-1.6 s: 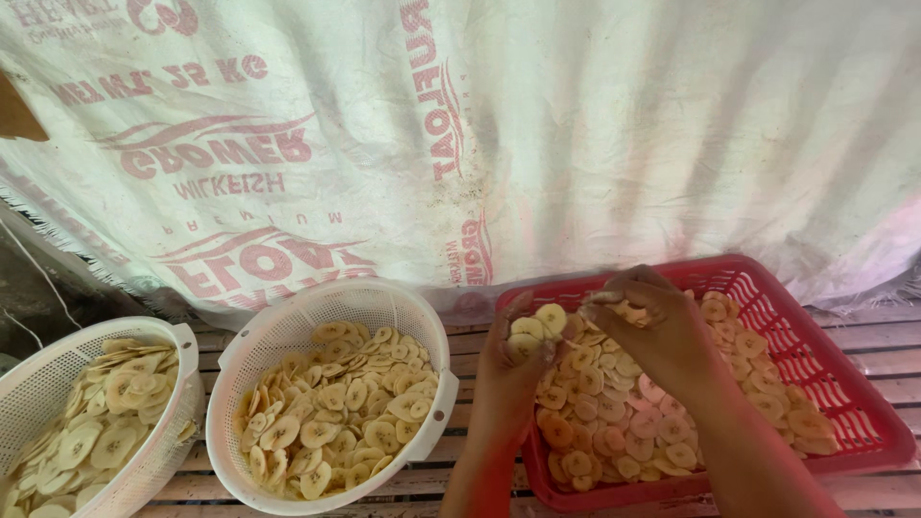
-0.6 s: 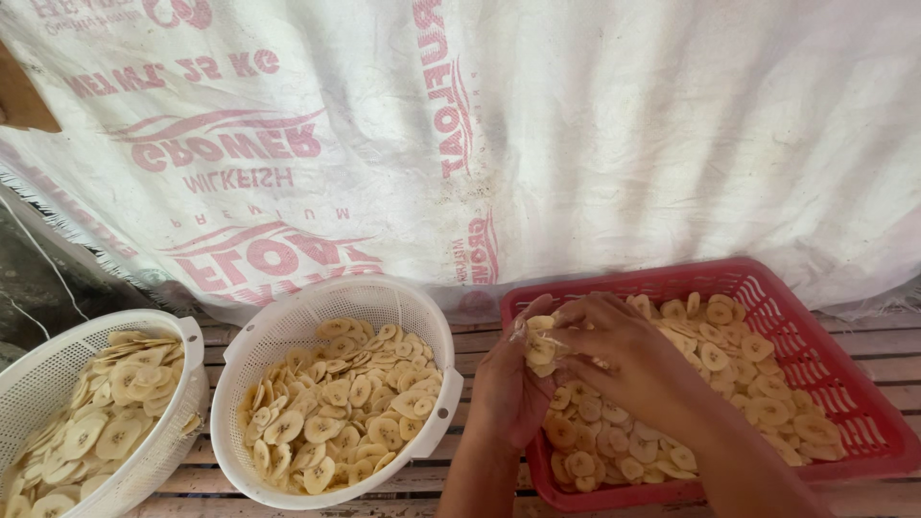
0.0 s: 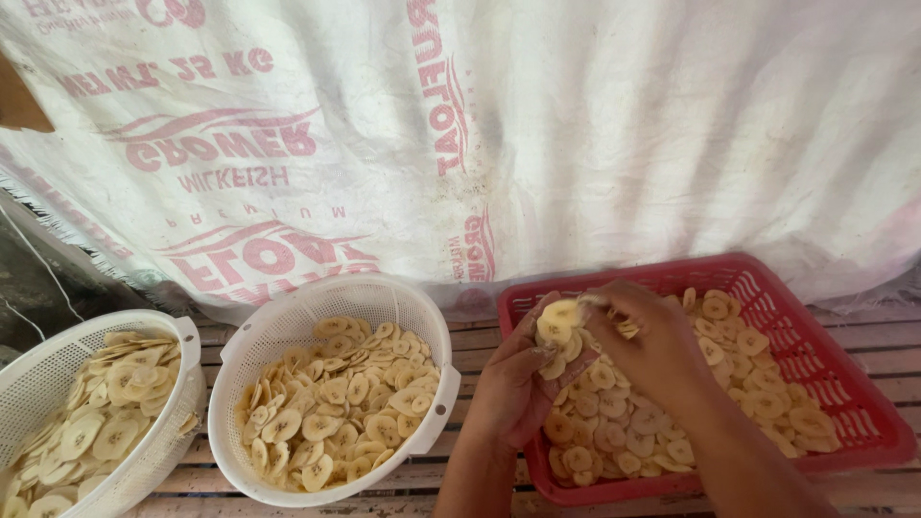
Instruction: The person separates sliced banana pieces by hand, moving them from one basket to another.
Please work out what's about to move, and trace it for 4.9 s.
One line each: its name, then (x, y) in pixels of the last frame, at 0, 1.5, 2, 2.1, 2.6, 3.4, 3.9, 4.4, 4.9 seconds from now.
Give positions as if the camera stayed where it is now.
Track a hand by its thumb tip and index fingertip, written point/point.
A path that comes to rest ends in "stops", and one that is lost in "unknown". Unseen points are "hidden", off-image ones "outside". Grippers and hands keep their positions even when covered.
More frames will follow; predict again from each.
bunch of banana slices: (560, 337) (562, 334) (566, 348) (567, 351) (563, 358) (556, 353) (543, 350) stops
left hand: (549, 347)/(561, 297) (554, 331)/(570, 317) (559, 338)/(573, 332) (560, 342)/(577, 337) (560, 343)/(573, 334) (555, 341)/(559, 332) (537, 332)/(548, 325) (527, 329)/(537, 321) (539, 329)/(547, 325)
right hand: (582, 313)/(580, 300) (584, 320)/(569, 296) (578, 329)/(567, 302) (574, 332)/(569, 304) (571, 336)/(559, 311) (571, 324)/(566, 305) (566, 350)/(561, 322) (561, 355)/(561, 309) (603, 306)/(603, 280)

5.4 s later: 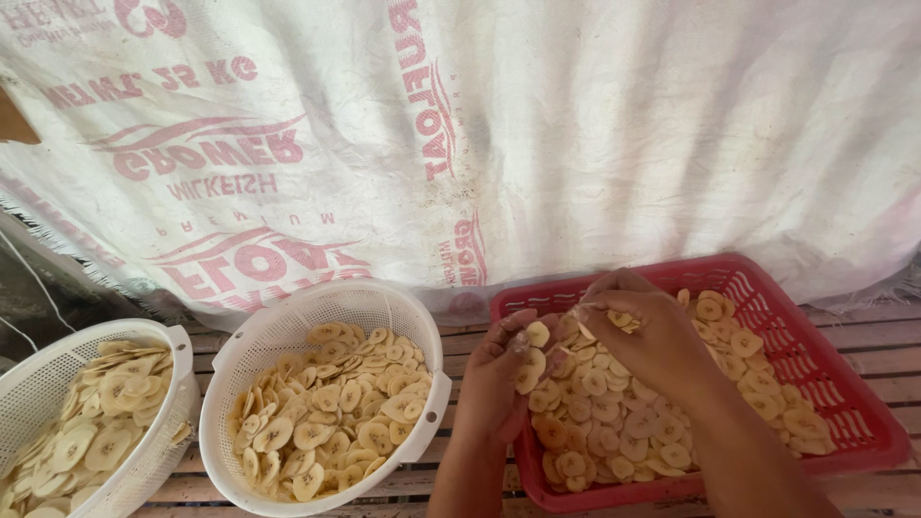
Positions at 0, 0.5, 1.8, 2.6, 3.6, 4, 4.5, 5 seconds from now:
bunch of banana slices: (531, 358) (540, 365) (542, 354) (522, 355) (548, 326) (542, 335) hidden hidden
left hand: (526, 334)/(536, 315) (537, 337)/(545, 309) (541, 334)/(539, 316) (484, 327)/(503, 300) (534, 350)/(503, 288) (532, 344)/(506, 295) (537, 349)/(519, 332) (531, 368)/(529, 363)
right hand: (579, 314)/(576, 307) (555, 343)/(552, 321) (554, 345)/(545, 323) (558, 356)/(540, 346) (577, 311)/(579, 282) (584, 311)/(573, 302) (571, 315)/(565, 306) (589, 296)/(583, 288)

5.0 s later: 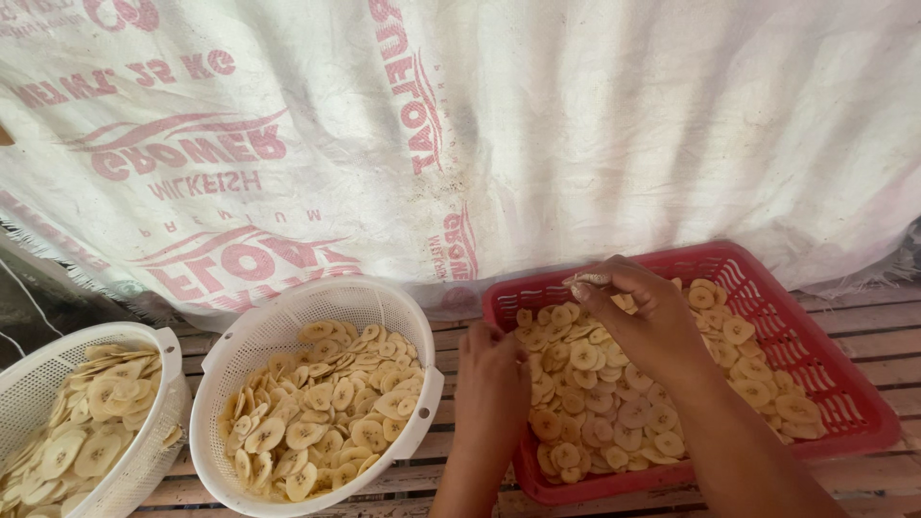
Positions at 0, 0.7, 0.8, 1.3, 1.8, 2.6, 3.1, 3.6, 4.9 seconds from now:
bunch of banana slices: hidden hidden hidden hidden (468, 282) (526, 320) (534, 320) (520, 312) (522, 311)
left hand: (521, 365)/(518, 360) (330, 333)/(357, 306) (323, 364)/(349, 332) (321, 358)/(335, 341) (442, 268)/(465, 254) (524, 341)/(519, 298) (529, 342)/(522, 302) (514, 340)/(503, 294) (515, 327)/(508, 296)
right hand: (576, 291)/(570, 283) (582, 291)/(577, 283) (583, 288)/(578, 279) (588, 287)/(581, 278) (573, 304)/(562, 281) (540, 335)/(533, 299) (560, 330)/(540, 296) (540, 347)/(531, 325) (556, 331)/(550, 306)

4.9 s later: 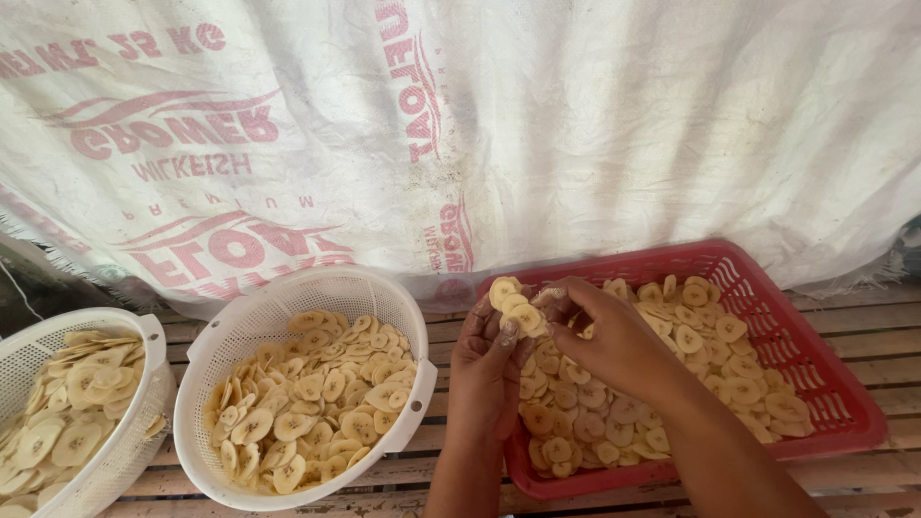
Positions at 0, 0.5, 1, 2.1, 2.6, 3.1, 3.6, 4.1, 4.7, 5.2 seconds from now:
bunch of banana slices: (517, 308) (510, 308) (518, 312) (524, 320) (562, 295) (563, 298) (565, 311) (552, 305) (568, 302) (564, 301)
left hand: (509, 324)/(503, 292) (505, 331)/(498, 289) (524, 327)/(513, 297) (513, 322)/(522, 310) (551, 291)/(562, 277) (553, 291)/(566, 275) (558, 303)/(577, 282) (546, 290)/(553, 275) (556, 304)/(564, 278) (559, 306)/(552, 273)
right hand: (551, 329)/(545, 304) (568, 308)/(562, 294) (543, 325)/(541, 309) (565, 306)/(567, 290) (581, 296)/(581, 275) (590, 287)/(581, 275) (577, 309)/(577, 300) (596, 283)/(608, 251) (586, 299)/(581, 294) (620, 267)/(622, 266)

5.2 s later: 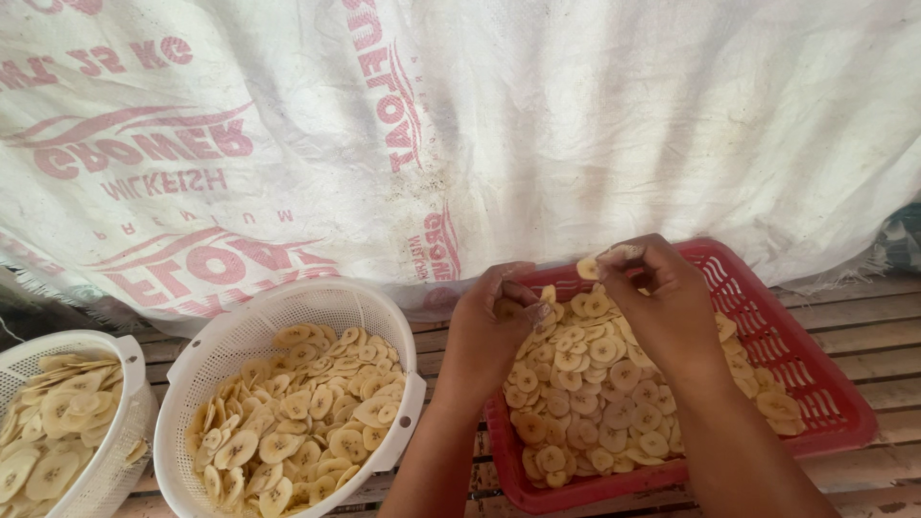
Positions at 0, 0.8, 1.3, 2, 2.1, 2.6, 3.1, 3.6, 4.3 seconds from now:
bunch of banana slices: (547, 305) (535, 299) (528, 289) (535, 301) (533, 302) (535, 305) hidden hidden hidden
left hand: (542, 311)/(533, 278) (523, 303)/(510, 249) (514, 296)/(511, 253) (530, 320)/(520, 263) (528, 321)/(520, 264) (525, 324)/(524, 282) (535, 327)/(533, 302) (327, 299)/(345, 271) (286, 380)/(238, 378)
right hand: (601, 269)/(602, 267) (569, 294)/(559, 267) (587, 282)/(590, 274) (546, 325)/(541, 294) (545, 324)/(538, 295) (547, 330)/(537, 289) (594, 284)/(585, 265) (591, 283)/(582, 265) (577, 294)/(568, 275)

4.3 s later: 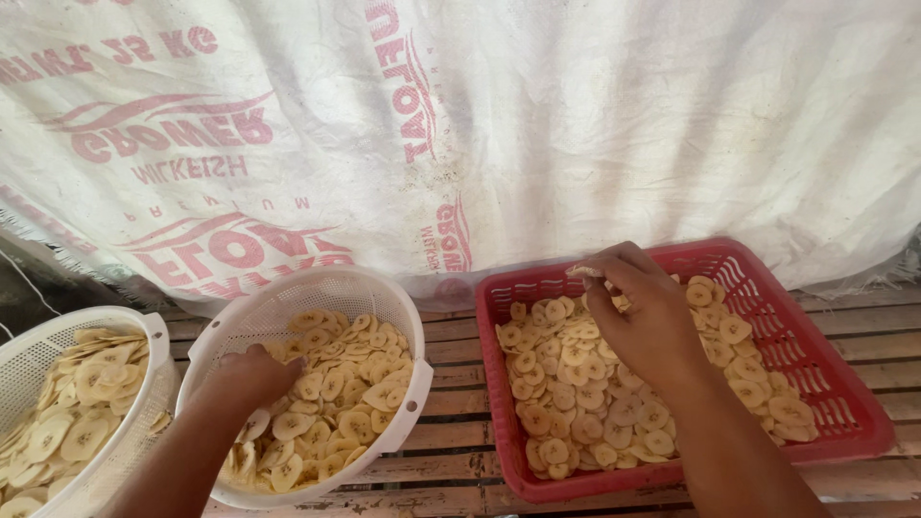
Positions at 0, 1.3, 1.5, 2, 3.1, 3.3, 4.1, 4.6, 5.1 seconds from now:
bunch of banana slices: hidden (537, 315) (539, 316) (539, 295) (544, 292) (541, 292) (538, 298) (554, 310) (539, 297)
left hand: (300, 361)/(255, 357) (537, 305)/(548, 284) (523, 291)/(549, 280) (525, 290)/(545, 262) (539, 295)/(549, 260) (531, 290)/(548, 265) (526, 283)/(549, 274) (542, 290)/(571, 284) (523, 277)/(550, 275)
right hand: (586, 288)/(577, 268) (558, 307)/(548, 277) (561, 300)/(558, 288) (596, 275)/(595, 257) (571, 279)/(564, 255) (600, 269)/(593, 252) (595, 283)/(591, 265) (565, 297)/(563, 276) (603, 273)/(604, 263)

